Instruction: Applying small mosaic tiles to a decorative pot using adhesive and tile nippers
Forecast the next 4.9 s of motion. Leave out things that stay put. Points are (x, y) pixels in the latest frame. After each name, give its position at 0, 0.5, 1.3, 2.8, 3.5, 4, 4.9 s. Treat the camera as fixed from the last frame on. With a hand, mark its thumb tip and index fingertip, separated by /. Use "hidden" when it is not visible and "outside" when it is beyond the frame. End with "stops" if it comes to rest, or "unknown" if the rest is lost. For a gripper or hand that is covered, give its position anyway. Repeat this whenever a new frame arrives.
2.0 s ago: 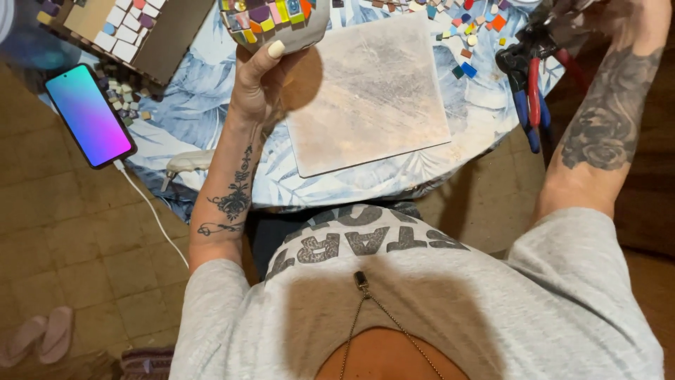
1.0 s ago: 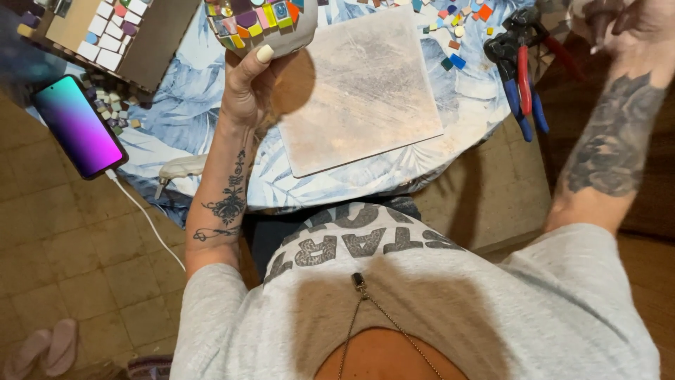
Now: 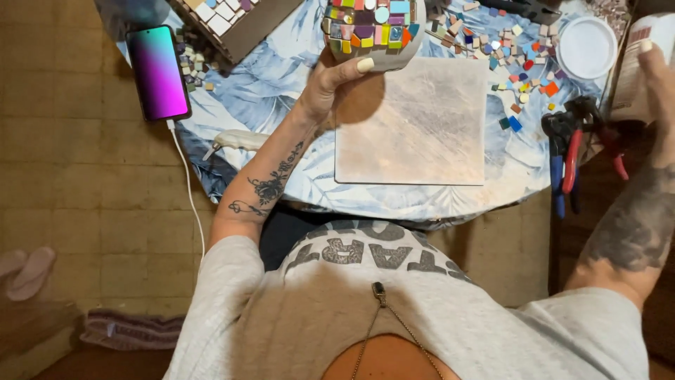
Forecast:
mosaic-covered pot: (373, 32) (364, 18) (361, 20) (359, 23) (366, 23) (369, 19) (362, 20)
white glue bottle: (639, 69) (625, 68) stops
left hand: (365, 69)/(376, 38) (364, 59)/(364, 19) (361, 58)/(365, 53) (364, 58)/(367, 43) (370, 60)/(370, 20) (377, 54)/(368, 14) (368, 52)/(363, 12)
right hand: (643, 47)/(635, 38) (454, 61)/(461, 49) (408, 109)/(407, 110) (412, 117)/(409, 117) (468, 105)/(467, 104) (481, 39)/(486, 43) (507, 38)/(516, 40)

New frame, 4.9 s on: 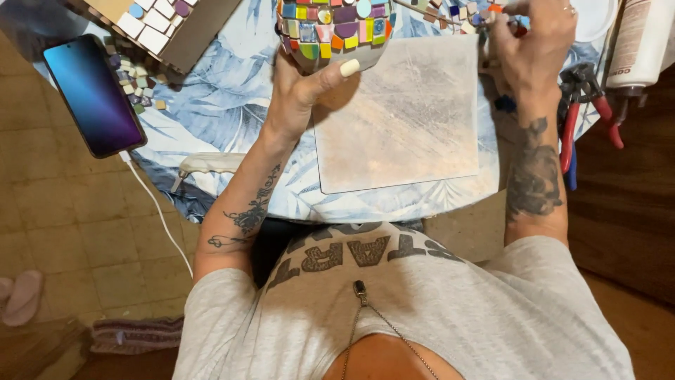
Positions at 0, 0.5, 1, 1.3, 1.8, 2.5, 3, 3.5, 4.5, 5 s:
mosaic-covered pot: (335, 30) (333, 29) (334, 27) (335, 30) (334, 31) (338, 34) (343, 39) (343, 41) (343, 43) (350, 42)
small white patterned tile: hidden hidden hidden hidden (472, 30) (366, 91) (364, 99) (347, 87) (347, 89) (353, 90)
left hand: (348, 72)/(335, 16) (347, 69)/(335, 16) (346, 68)/(334, 17) (349, 70)/(336, 17) (349, 71)/(337, 16) (345, 88)/(330, 33) (349, 100)/(353, 51) (347, 100)/(353, 49) (346, 104)/(355, 54) (353, 103)/(354, 44)

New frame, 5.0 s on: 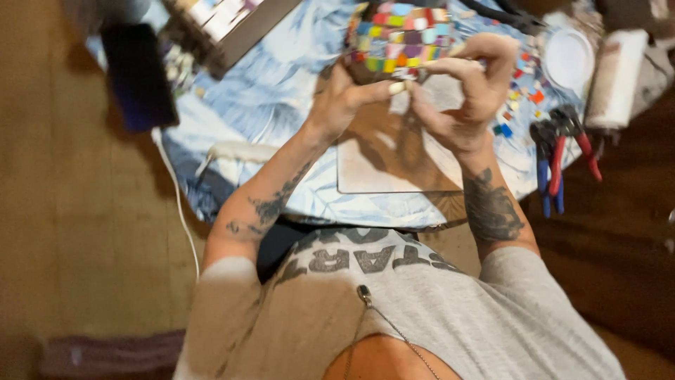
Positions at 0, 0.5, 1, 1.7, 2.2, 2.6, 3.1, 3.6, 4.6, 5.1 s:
mosaic-covered pot: (400, 40) (396, 43) (397, 44) (397, 43) (396, 44) (399, 46) (399, 46) (402, 49) (310, 90) (310, 89)
small white patterned tile: (405, 74) (405, 74) (408, 73) (406, 72) (410, 72) (411, 74) (412, 76) (419, 96) hidden hidden
left hand: (399, 89)/(399, 46) (397, 91)/(398, 50) (397, 90)/(394, 49) (393, 90)/(393, 54) (395, 90)/(393, 52) (399, 93)/(396, 51) (398, 93)/(396, 52) (401, 102)/(394, 55) (323, 142)/(275, 88) (333, 131)/(273, 75)
right hand: (413, 74)/(432, 60) (417, 75)/(435, 63) (414, 75)/(440, 64) (413, 82)/(439, 70) (410, 71)/(443, 66) (413, 68)/(464, 61) (413, 76)/(441, 69) (426, 100)/(445, 103) (335, 90)/(308, 81) (340, 122)/(321, 86)

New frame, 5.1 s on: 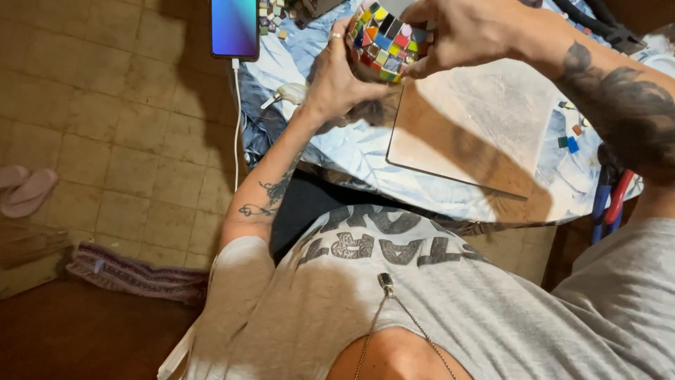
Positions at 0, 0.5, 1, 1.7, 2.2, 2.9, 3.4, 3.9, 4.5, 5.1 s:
red-handled tile nippers: (620, 179) (620, 179) (620, 179) (620, 179) (620, 179) (635, 178) (669, 188) (550, 149) stops
small white patterned tile: hidden hidden hidden (539, 128) (533, 143) (533, 135) (531, 124) (532, 117) (523, 114) (494, 121)
left hand: (397, 88)/(357, 18) (354, 94)/(306, 30) (417, 145)/(410, 93) (533, 125)/(536, 124) (539, 133)/(524, 138) (539, 143)/(536, 139) (517, 121)/(539, 114) (520, 112)/(529, 114) (512, 113)/(524, 111) (508, 95)/(513, 106)
right hand: (409, 76)/(400, 38) (395, 77)/(412, 64) (506, 52)/(468, 49) (619, 148)/(615, 131) outside (604, 202)/(659, 215) (646, 200)/(654, 202) (573, 175)/(569, 155) (563, 178)/(561, 153) (564, 177)/(565, 167)

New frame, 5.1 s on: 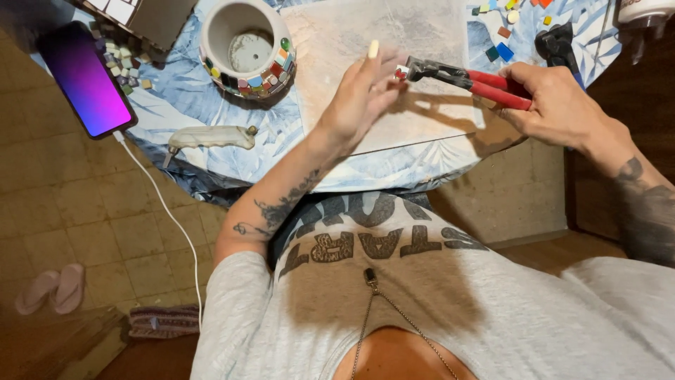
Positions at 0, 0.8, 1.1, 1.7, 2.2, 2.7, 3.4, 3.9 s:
red-handled tile nippers: (469, 81) (518, 70) (563, 58) (585, 9) (573, 23) (567, 23) stops
small white patterned tile: (402, 73) hidden hidden hidden hidden (410, 56) (386, 67) (385, 81)
left hand: (380, 57)/(402, 58) (423, 85)/(440, 57) (451, 22)/(464, 11) unknown
right hand: (494, 106)/(497, 91) (526, 107)/(529, 99) (554, 102)/(571, 92) (562, 39)/(624, 37) (554, 41)/(612, 40) (414, 70)/(409, 88) (388, 61)/(384, 92) (392, 74)/(382, 93)

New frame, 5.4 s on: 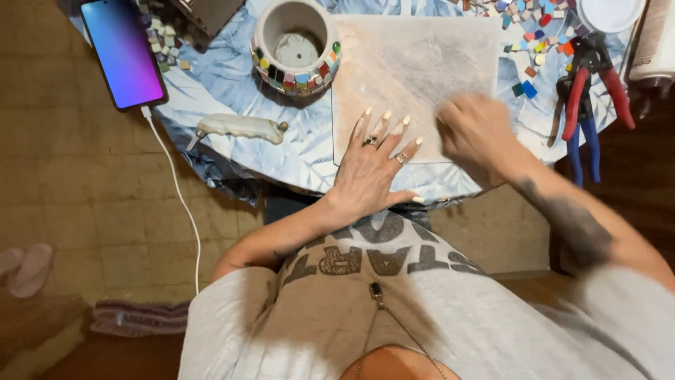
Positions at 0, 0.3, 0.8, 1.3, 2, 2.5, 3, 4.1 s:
left hand: (417, 197)/(422, 139) (418, 197)/(420, 139) (420, 201)/(424, 141) (428, 189)/(428, 139) (431, 140)/(453, 119) (437, 139)/(449, 123) (419, 191)/(427, 147) (416, 193)/(426, 142)
right hand: (439, 114)/(450, 127) (386, 51)/(401, 61) (394, 63)/(404, 66) (501, 149)/(506, 156) (460, 120)/(452, 142) (459, 122)/(453, 145) (465, 148)/(475, 154) (385, 52)/(393, 52)

